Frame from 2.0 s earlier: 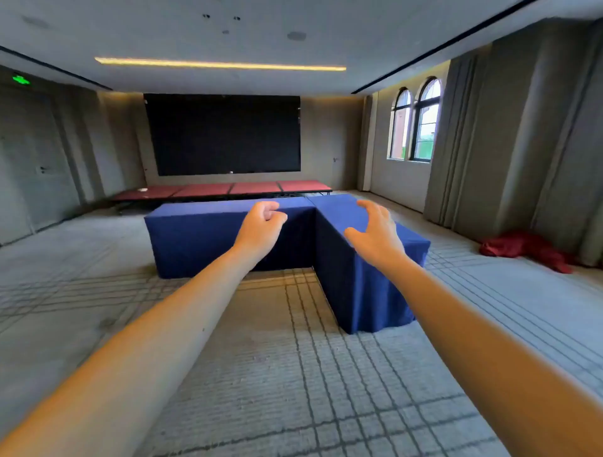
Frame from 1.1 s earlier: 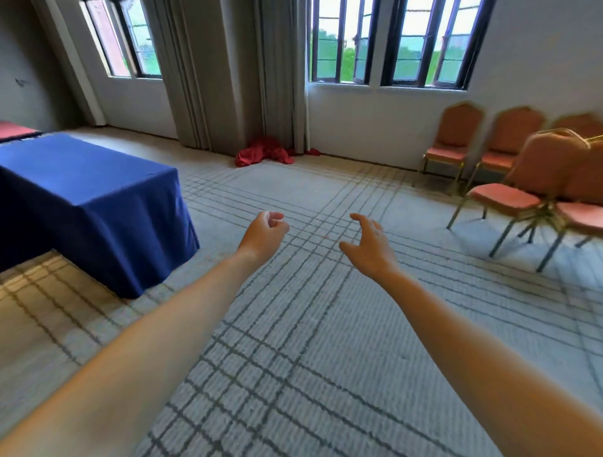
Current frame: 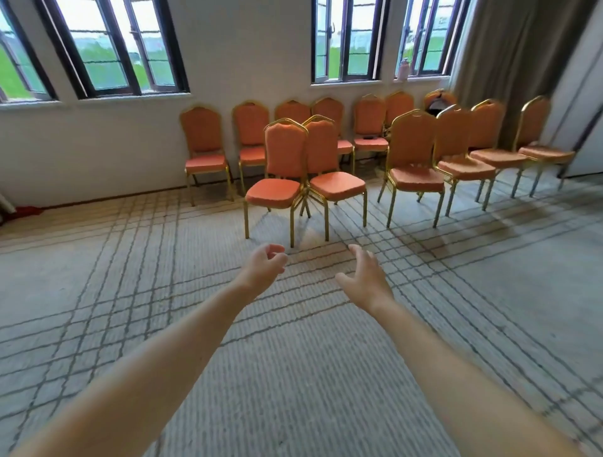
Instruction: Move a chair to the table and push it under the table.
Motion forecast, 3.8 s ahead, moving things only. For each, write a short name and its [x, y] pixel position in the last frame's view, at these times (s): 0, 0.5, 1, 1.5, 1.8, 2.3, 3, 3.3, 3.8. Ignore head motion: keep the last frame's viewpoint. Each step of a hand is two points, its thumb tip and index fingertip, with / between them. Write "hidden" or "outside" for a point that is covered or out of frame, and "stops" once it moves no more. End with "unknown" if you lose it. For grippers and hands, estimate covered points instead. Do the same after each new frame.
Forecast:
left hand: [285, 255]/[284, 250] [311, 189]/[310, 188] [313, 156]/[311, 157] [295, 141]/[294, 143] [286, 140]/[284, 143] [269, 146]/[267, 148] [259, 156]/[256, 160] [262, 162]/[259, 168] [262, 177]/[261, 181]
right hand: [338, 273]/[349, 245] [344, 199]/[354, 184] [339, 160]/[344, 151] [314, 141]/[318, 137] [304, 140]/[306, 136] [288, 139]/[286, 137] [276, 146]/[274, 147] [275, 153]/[272, 154] [276, 164]/[274, 166]

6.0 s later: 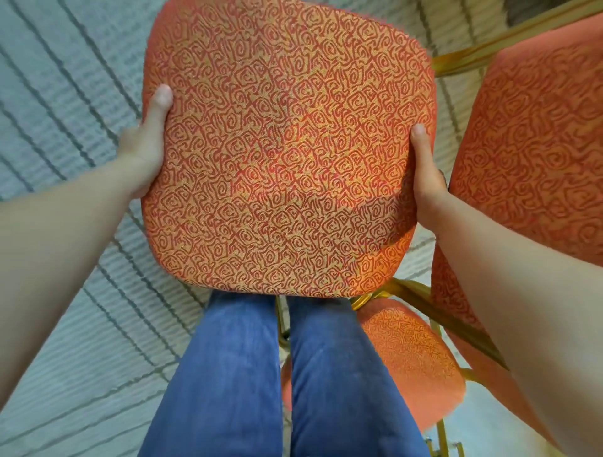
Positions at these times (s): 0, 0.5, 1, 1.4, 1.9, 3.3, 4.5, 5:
orange banquet chair with gold frame: [311, 151] [289, 151] [208, 40] hidden hidden hidden hidden hidden
right hand: [417, 121]/[399, 156] outside/[505, 62] unknown

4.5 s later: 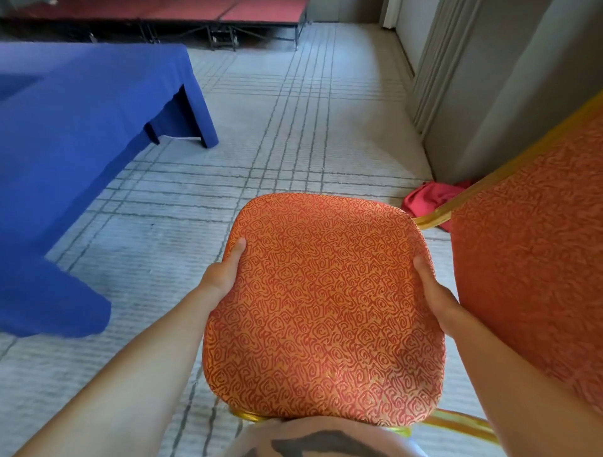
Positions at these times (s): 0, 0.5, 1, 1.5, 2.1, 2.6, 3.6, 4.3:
orange banquet chair with gold frame: [339, 302] [329, 187] [324, 138] [321, 84] [314, 56] [286, 37] [238, 17] [183, 6]
left hand: [244, 237]/[240, 268] [262, 140]/[255, 174] [276, 97]/[268, 125] [281, 53]/[276, 77] [278, 31]/[272, 55] [253, 12]/[249, 39] outside/[209, 20] outside/[158, 10]
right hand: [413, 254]/[403, 286] [378, 147]/[372, 182] [366, 112]/[364, 144] [356, 65]/[358, 81] [338, 33]/[340, 59] [304, 16]/[307, 41] [247, 1]/[253, 22] outside/[197, 10]

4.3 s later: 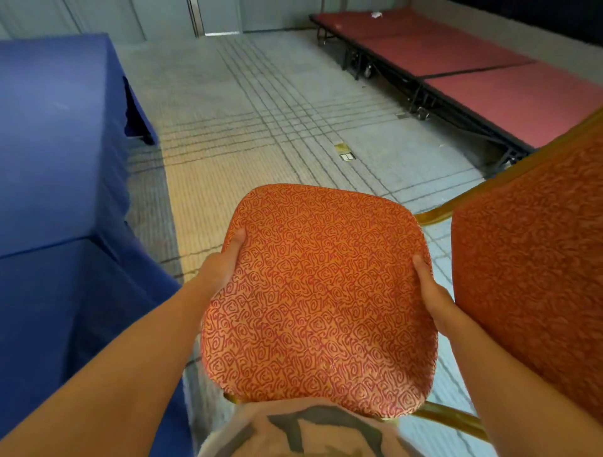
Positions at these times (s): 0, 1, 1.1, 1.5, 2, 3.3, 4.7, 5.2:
orange banquet chair with gold frame: [337, 294] [232, 123] [223, 112] [208, 85] [188, 62] [189, 109] [193, 112] [193, 112]
left hand: [244, 226]/[241, 261] [158, 72]/[160, 112] [151, 68]/[153, 104] [146, 54]/[149, 84] [134, 25]/[138, 57] [152, 97]/[154, 111] [163, 49]/[161, 55] [169, 23]/[166, 30]
right hand: [418, 253]/[406, 283] [264, 89]/[271, 120] [252, 74]/[259, 107] [227, 48]/[239, 83] [206, 36]/[215, 62] [203, 91]/[205, 98] [182, 50]/[186, 54] [189, 30]/[192, 32]

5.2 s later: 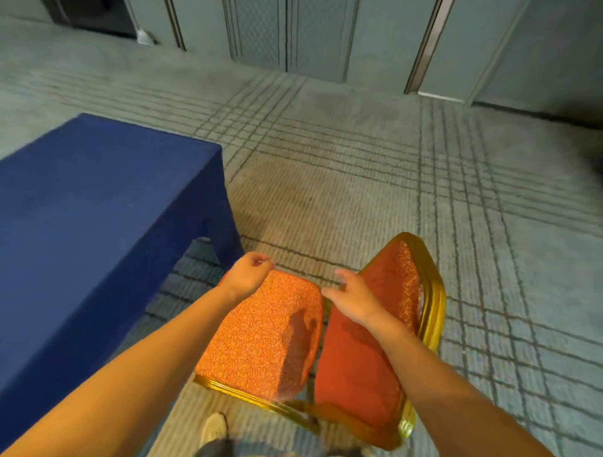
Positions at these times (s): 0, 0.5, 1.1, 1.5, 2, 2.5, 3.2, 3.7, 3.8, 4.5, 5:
orange banquet chair with gold frame: [275, 335] [275, 335] [275, 335] [275, 335] [274, 324] [270, 322] [233, 305] [189, 290] [187, 289] [195, 285] [174, 263]
left hand: [276, 261]/[268, 259] [302, 270]/[295, 271] [315, 309]/[304, 317] [333, 355]/[330, 367] [338, 369]/[335, 386] [325, 364]/[326, 394] [272, 342]/[281, 372] [185, 311]/[188, 339] [173, 308]/[174, 335] [140, 287]/[134, 315] [116, 257]/[116, 278]
right hand: [320, 291]/[333, 272] [351, 281]/[351, 259] [355, 286]/[343, 273] [356, 293]/[343, 283] [353, 290]/[348, 282] [341, 278]/[349, 273] [300, 254]/[316, 249] [228, 236]/[247, 236] [219, 234]/[237, 232] [188, 226]/[201, 227] [169, 202]/[185, 198]

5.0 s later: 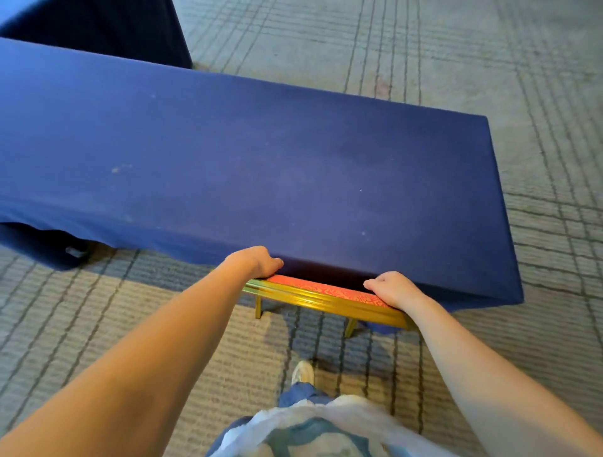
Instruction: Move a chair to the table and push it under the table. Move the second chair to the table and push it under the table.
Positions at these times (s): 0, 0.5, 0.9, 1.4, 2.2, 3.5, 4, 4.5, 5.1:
left hand: [280, 262]/[265, 266] [273, 248]/[276, 243] [320, 258]/[323, 236] outside outside outside outside outside outside
right hand: [367, 283]/[378, 301] [334, 261]/[342, 241] [390, 287]/[407, 254] outside outside outside outside outside outside

